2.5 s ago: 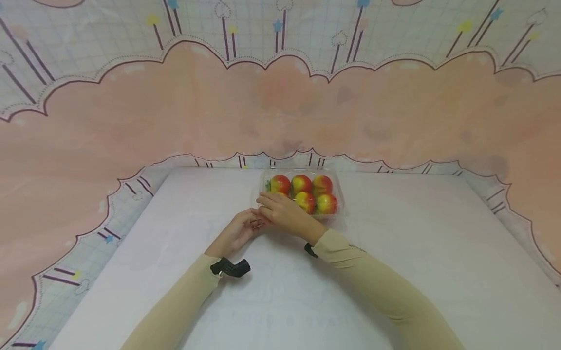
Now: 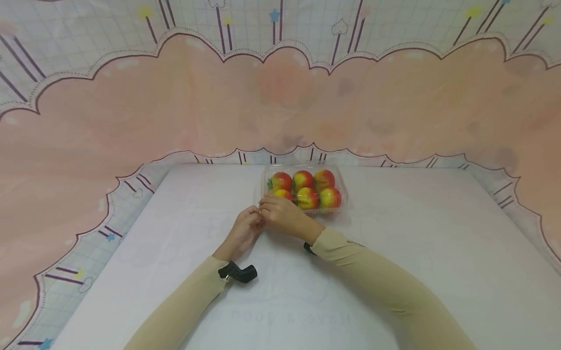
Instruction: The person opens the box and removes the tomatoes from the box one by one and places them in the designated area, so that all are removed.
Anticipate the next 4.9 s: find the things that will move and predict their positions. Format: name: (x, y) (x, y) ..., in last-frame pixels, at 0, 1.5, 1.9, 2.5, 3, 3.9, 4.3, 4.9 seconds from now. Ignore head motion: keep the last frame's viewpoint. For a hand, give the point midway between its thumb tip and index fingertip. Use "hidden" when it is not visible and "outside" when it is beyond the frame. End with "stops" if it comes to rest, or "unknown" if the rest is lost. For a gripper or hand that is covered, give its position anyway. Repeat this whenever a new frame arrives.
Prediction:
left hand: (255, 215) (270, 203) (291, 202) (332, 209) (340, 212) (341, 211) stops
right hand: (255, 213) (289, 202) (312, 199) (346, 201) (346, 211) (342, 214) stops

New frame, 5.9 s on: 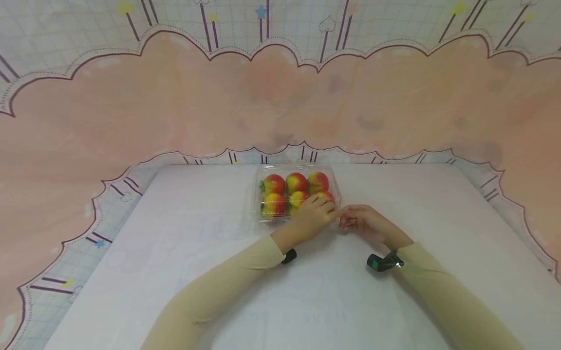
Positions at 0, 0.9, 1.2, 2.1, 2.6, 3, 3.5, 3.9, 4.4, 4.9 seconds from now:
clear plastic clamshell box: (297, 193) (298, 193) (298, 192) (298, 190) (301, 194) (303, 200) (305, 209) stops
left hand: (331, 212) (268, 197) (252, 187) (246, 168) (250, 158) (250, 153) (252, 165) (253, 174) (253, 179) (258, 177)
right hand: (336, 215) (336, 211) (337, 205) (332, 195) (339, 205) (342, 215) (347, 224) stops

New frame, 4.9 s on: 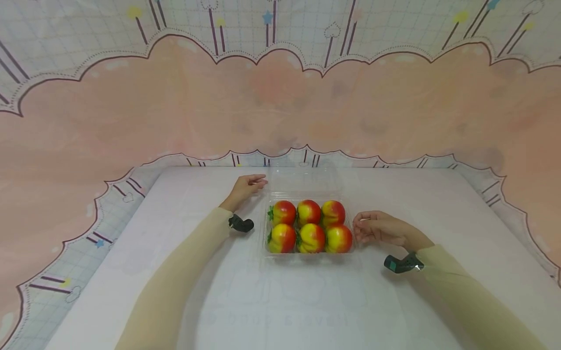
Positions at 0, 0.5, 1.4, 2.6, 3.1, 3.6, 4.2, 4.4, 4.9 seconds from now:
left hand: (261, 179) (259, 192) (260, 211) (260, 214) stops
right hand: (350, 226) (351, 226) (347, 217) (336, 228) (335, 230) (332, 232) stops

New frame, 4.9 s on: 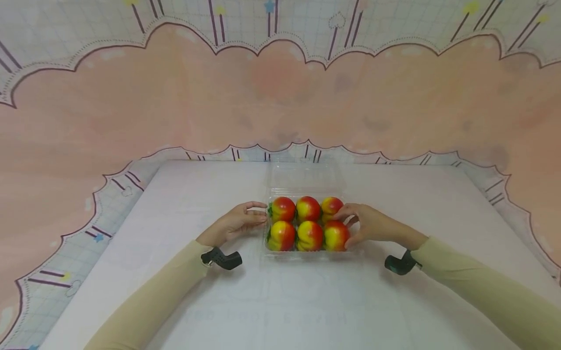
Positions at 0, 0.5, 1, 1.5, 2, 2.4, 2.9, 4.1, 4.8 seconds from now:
red and yellow tomato: (337, 236) (337, 235) (340, 234) (343, 230) (349, 224) (353, 218) (365, 203) (385, 181) (385, 183)
right hand: (331, 233) (331, 233) (335, 231) (339, 227) (345, 221) (351, 218) (364, 202) (383, 179) (383, 181)

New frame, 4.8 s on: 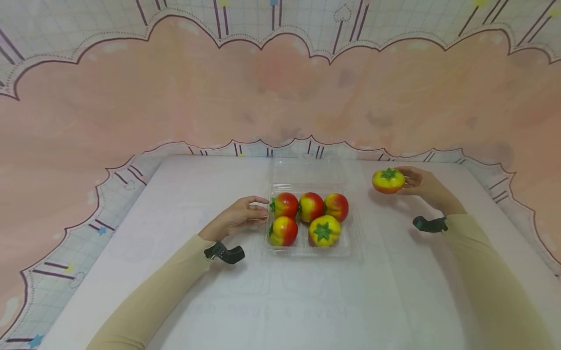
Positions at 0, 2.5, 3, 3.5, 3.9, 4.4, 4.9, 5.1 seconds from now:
right hand: (386, 179) (383, 189) (385, 188) (390, 183) (394, 181) (385, 181) (368, 185) (360, 187)

